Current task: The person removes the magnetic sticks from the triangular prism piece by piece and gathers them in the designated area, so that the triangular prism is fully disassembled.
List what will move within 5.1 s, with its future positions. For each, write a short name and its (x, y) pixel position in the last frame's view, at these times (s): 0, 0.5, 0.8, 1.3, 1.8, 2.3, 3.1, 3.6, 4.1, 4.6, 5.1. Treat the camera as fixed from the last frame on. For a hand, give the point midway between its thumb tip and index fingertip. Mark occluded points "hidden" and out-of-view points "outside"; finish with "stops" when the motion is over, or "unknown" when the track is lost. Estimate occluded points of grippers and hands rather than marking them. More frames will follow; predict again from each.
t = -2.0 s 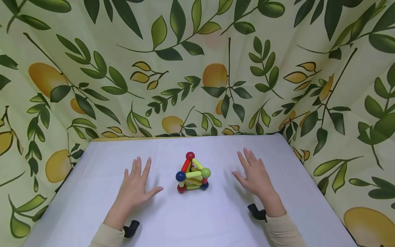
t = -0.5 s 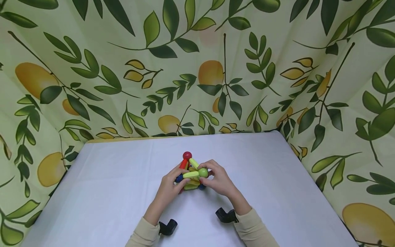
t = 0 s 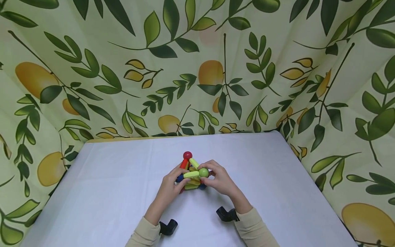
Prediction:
green magnetic ball: (204, 173) (213, 167) (220, 162) (220, 159) stops
short light green magnetic stick: (191, 174) (191, 174) (191, 174) (191, 174) (191, 174) (191, 174) (191, 174) (190, 174) (190, 175) (196, 167) (234, 153)
left hand: (191, 178) (190, 178) (191, 178) (191, 176) (189, 171) stops
right hand: (201, 176) (210, 169) (220, 163) (221, 159) (221, 158) (224, 157) (203, 168) (195, 176) (193, 177) (200, 169) (239, 154)

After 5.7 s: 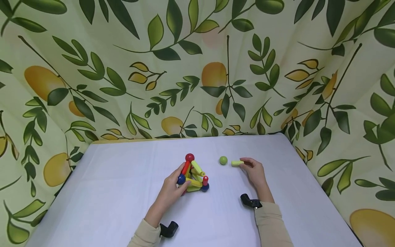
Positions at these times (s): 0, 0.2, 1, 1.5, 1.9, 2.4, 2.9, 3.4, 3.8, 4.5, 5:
short light green magnetic stick: (197, 167) (197, 167) (197, 167) (197, 167) (197, 167) (197, 167) (196, 167) (196, 167) (197, 165) (203, 164) (229, 161)
right hand: (243, 163) (243, 163) (247, 160) (239, 157) (220, 161) (206, 167) (200, 170) (198, 170) (201, 168) (207, 166) (235, 162)

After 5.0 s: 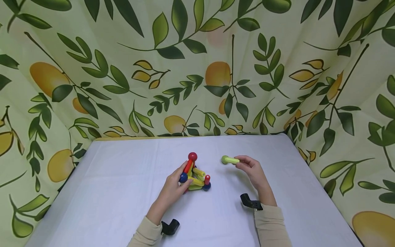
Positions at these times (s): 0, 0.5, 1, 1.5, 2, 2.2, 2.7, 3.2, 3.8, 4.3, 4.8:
short light green magnetic stick: (232, 161) (239, 168) stops
short red magnetic stick: (207, 179) (207, 179) (207, 179) (207, 179) (207, 179) (207, 179) (207, 179) (208, 179) (208, 178) (211, 174) (231, 170)
right hand: (238, 162) (246, 168) (247, 167) (248, 162) (230, 163) (224, 165) (211, 175) (207, 179) (208, 179) (214, 174) (236, 169)

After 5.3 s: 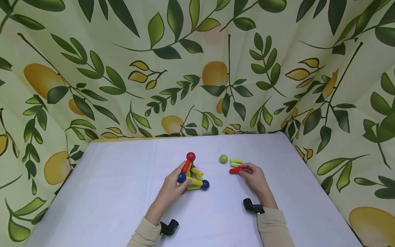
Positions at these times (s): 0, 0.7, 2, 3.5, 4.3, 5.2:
long yellow magnetic stick: (197, 172) (197, 172) (197, 172) (200, 168) (249, 159) (255, 161)
right hand: (242, 170) (247, 169) (206, 174) (208, 169) (259, 158) (268, 160)

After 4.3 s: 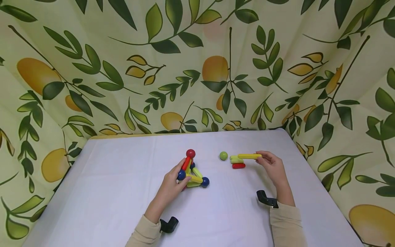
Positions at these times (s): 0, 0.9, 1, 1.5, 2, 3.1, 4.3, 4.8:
magnetic stick-and-ball prism: (191, 173) (191, 173) (191, 173) (188, 175) (189, 185) stops
red magnetic ball: (191, 154) (191, 154) (191, 154) (190, 155) (200, 169) (202, 169) (207, 166) (210, 162)
short red magnetic stick: hidden hidden hidden (190, 162) (200, 176) hidden (203, 174) (203, 174)
left hand: (190, 169) (190, 169) (190, 169) (186, 172) (186, 177) (187, 171) stops
right hand: (259, 156) (268, 158) (269, 158) (269, 154) (218, 167) (198, 172) (202, 168) (207, 162)

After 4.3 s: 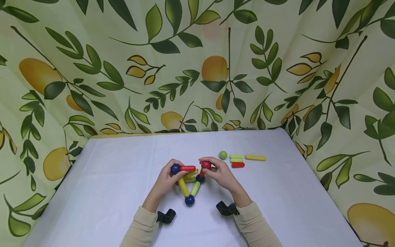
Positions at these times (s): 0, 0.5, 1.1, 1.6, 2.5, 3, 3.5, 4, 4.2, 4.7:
red magnetic ball: (206, 165) (209, 161) (208, 160) (208, 158) stops
short red magnetic stick: (202, 173) (202, 173) (202, 173) (202, 173) (202, 173) (202, 173) (202, 172) (205, 168) (209, 168) (238, 170)
right hand: (201, 167) (207, 161) (207, 160) (208, 157) (210, 160) (205, 168) (202, 173) (206, 169) (213, 166) (242, 170)

